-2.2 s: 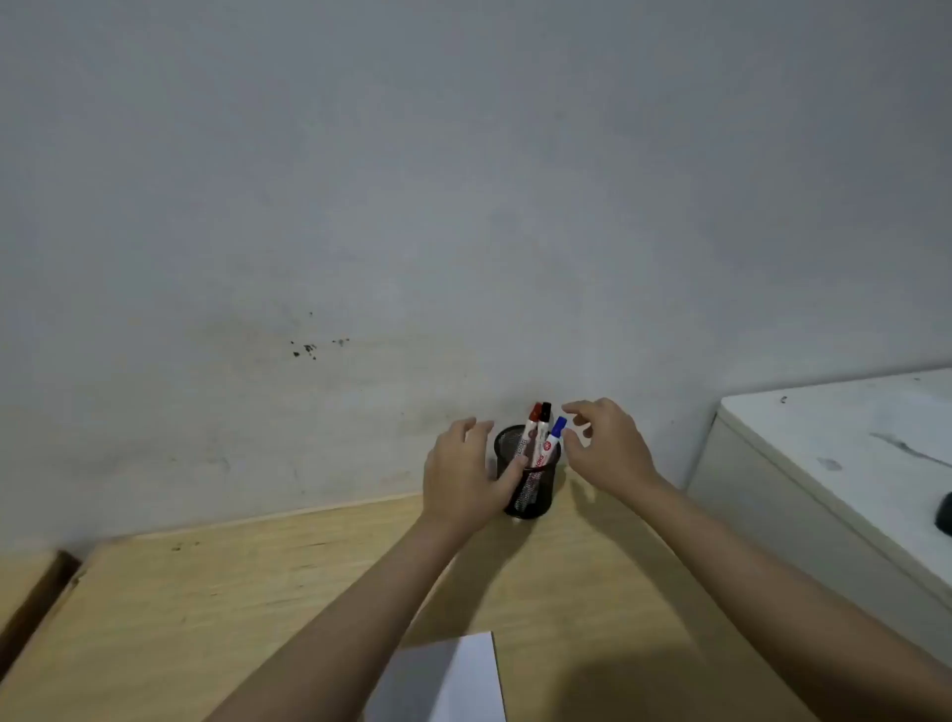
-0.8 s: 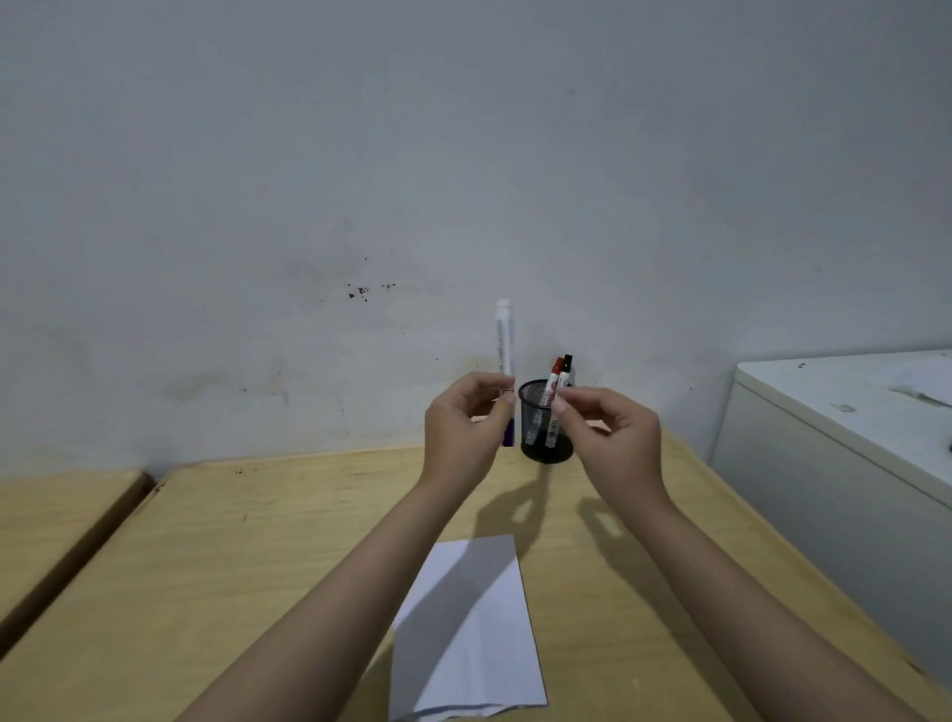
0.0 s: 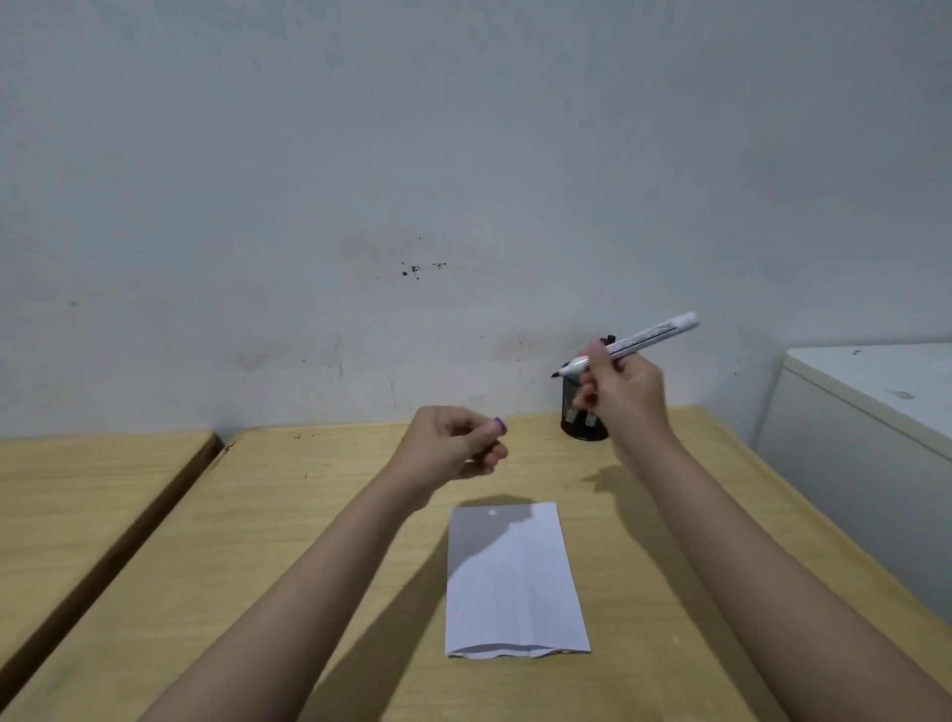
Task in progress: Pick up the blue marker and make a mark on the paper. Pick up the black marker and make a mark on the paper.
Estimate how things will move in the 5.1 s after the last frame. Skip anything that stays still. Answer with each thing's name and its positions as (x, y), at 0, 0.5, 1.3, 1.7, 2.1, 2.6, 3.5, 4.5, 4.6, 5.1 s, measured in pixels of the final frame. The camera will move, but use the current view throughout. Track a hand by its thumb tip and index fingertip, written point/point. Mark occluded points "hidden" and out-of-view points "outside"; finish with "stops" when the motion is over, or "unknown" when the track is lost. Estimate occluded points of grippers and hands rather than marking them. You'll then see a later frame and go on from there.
blue whiteboard marker: (629, 344) (574, 429) (507, 493) (502, 496) (515, 491) (526, 484) (516, 422) (609, 378) stops
black whiteboard marker: (595, 399) (595, 399) (595, 399) (595, 399) (595, 399) (595, 399) (595, 399) (595, 399) (595, 399) (597, 358)
blue marker cap: (498, 424) (433, 480) (432, 485) (432, 485) (432, 485) (433, 487) (468, 418) (625, 354) stops
left hand: (500, 426)/(505, 434) (431, 483)/(434, 478) (461, 548)/(455, 508) (462, 545)/(454, 509) (462, 545)/(454, 509) (432, 490)/(441, 484) (468, 419)/(468, 416) (596, 372)/(573, 378) (597, 373)/(569, 370) (599, 375)/(574, 362)
right hand: (589, 341)/(576, 365) (535, 430)/(532, 447) (471, 503)/(469, 507) (466, 505)/(465, 507) (478, 496)/(476, 498) (487, 483)/(484, 484) (498, 423)/(502, 443) (611, 355)/(623, 355) (609, 354)/(619, 347) (610, 329)/(604, 319)

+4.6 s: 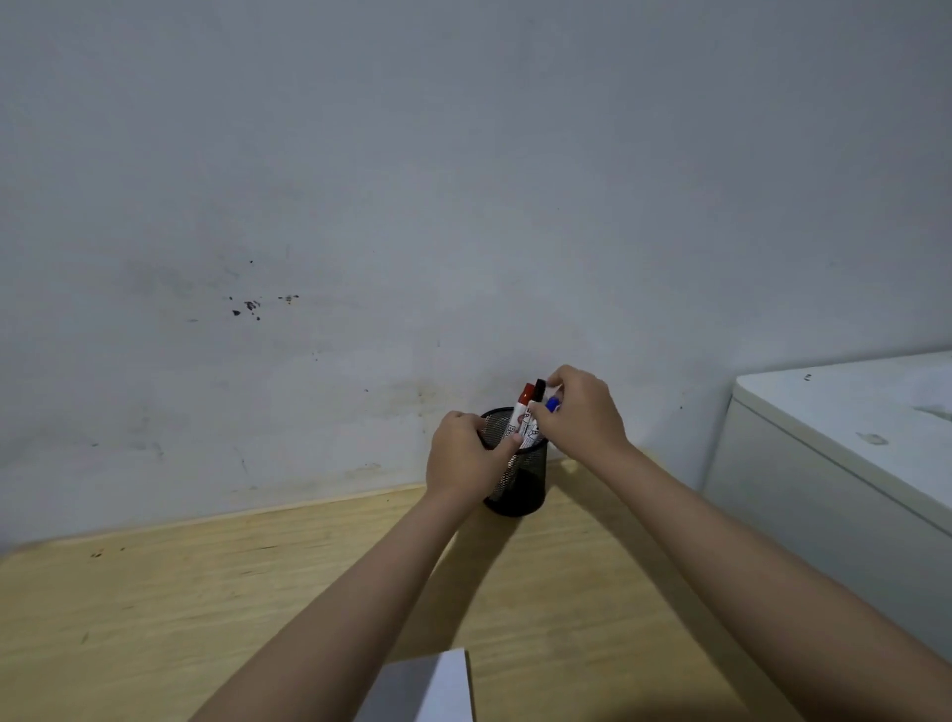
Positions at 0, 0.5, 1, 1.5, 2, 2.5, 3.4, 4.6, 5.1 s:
black whiteboard marker: (527, 426) (518, 410) (431, 428) (458, 486) (565, 453) (489, 557) (381, 675) (412, 655) (398, 641)
black marker cap: (538, 390) (531, 368) (474, 517) (364, 606) (329, 636) (294, 643) (283, 657) (287, 643) (317, 624)
left hand: (518, 431)/(484, 426) (519, 441)/(488, 420) (456, 470)/(440, 462) (415, 597)/(373, 580) (343, 619)/(349, 632) (300, 658)/(310, 640) outside/(312, 689) (300, 642)/(316, 628) (317, 622)/(323, 606)
right hand: (533, 402)/(546, 390) (529, 376)/(521, 363) (485, 532)/(494, 532) (439, 470)/(448, 521) (498, 450)/(487, 488) (431, 569)/(435, 592) (319, 692)/(333, 680) (361, 633)/(368, 629) (362, 595)/(361, 602)

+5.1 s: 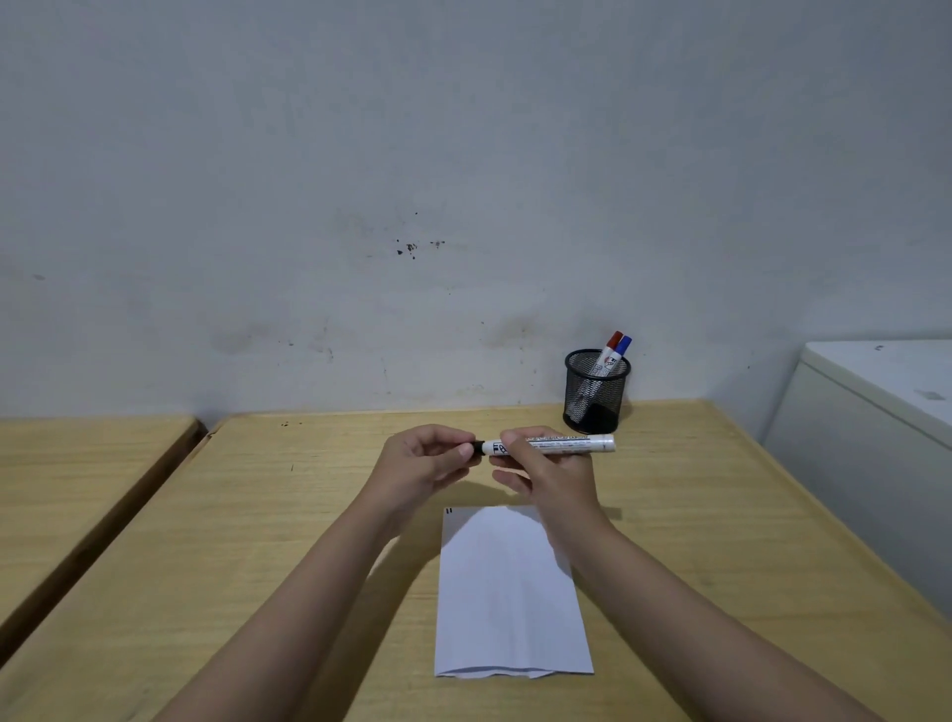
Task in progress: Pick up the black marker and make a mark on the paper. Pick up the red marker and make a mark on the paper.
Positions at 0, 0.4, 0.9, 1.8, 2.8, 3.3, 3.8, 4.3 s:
black whiteboard marker: (541, 445) (541, 400) (635, 319) hidden (615, 363) stops
red whiteboard marker: (597, 369) (597, 369) (597, 369) (598, 356) (524, 334) (539, 356) (548, 370) (562, 413)
black marker cap: (474, 448) (480, 402) (641, 271) hidden (632, 336) stops
red marker cap: (614, 339) (614, 339) (614, 339) (610, 328) (542, 393) (488, 404) (487, 404) (451, 460)
left hand: (469, 454)/(474, 443) (478, 406)/(479, 397) (574, 325)/(558, 315) (603, 369)/(577, 366) (529, 358)/(528, 345) (508, 405)/(496, 385) (489, 406)/(498, 400) (449, 462)/(455, 455)
right hand: (504, 435)/(503, 440) (504, 406)/(505, 429) (629, 304)/(643, 255) (604, 334)/(611, 331) (582, 367)/(580, 365) (544, 334)/(545, 362) (525, 370)/(520, 391) (531, 417)/(526, 431)

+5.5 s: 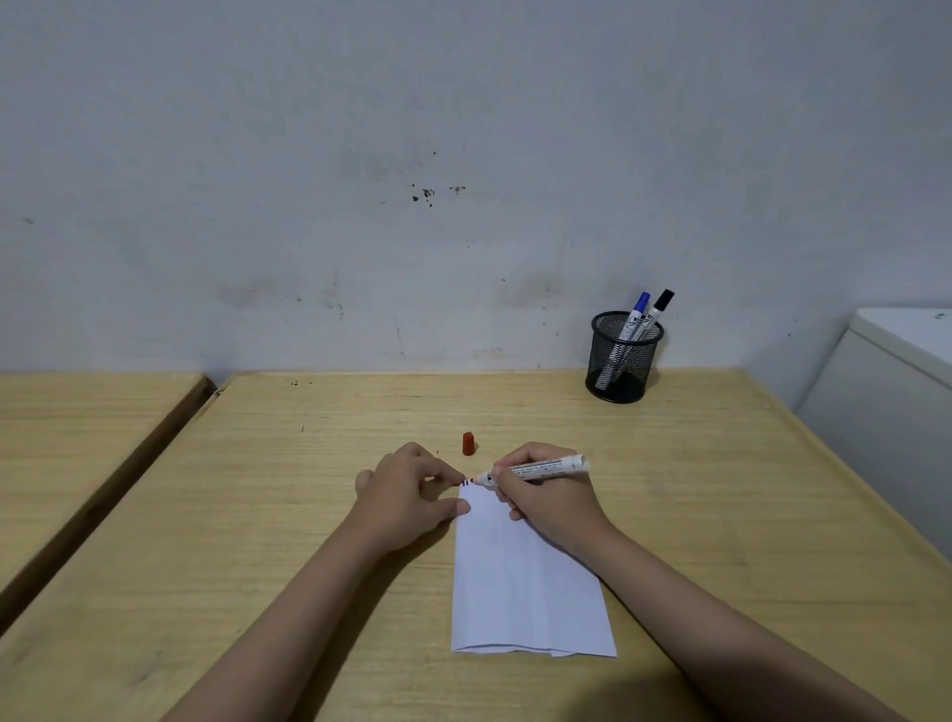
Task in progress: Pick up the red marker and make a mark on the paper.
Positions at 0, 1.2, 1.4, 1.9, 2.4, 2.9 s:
red whiteboard marker: (533, 472) (584, 449) (601, 432) (610, 417) (588, 350) (657, 326)
red marker cap: (467, 444) (482, 443) (506, 426) (529, 415) (531, 334) (646, 270)
left hand: (473, 497)/(466, 474) (474, 437)/(476, 431) (494, 428)/(497, 415) (520, 419)/(522, 407) (523, 330)/(519, 320) (641, 255)/(625, 248)
right hand: (496, 473)/(495, 478) (543, 434)/(542, 442) (556, 420)/(555, 424) (558, 415)/(559, 410) (585, 342)/(600, 331) (645, 289)/(642, 244)

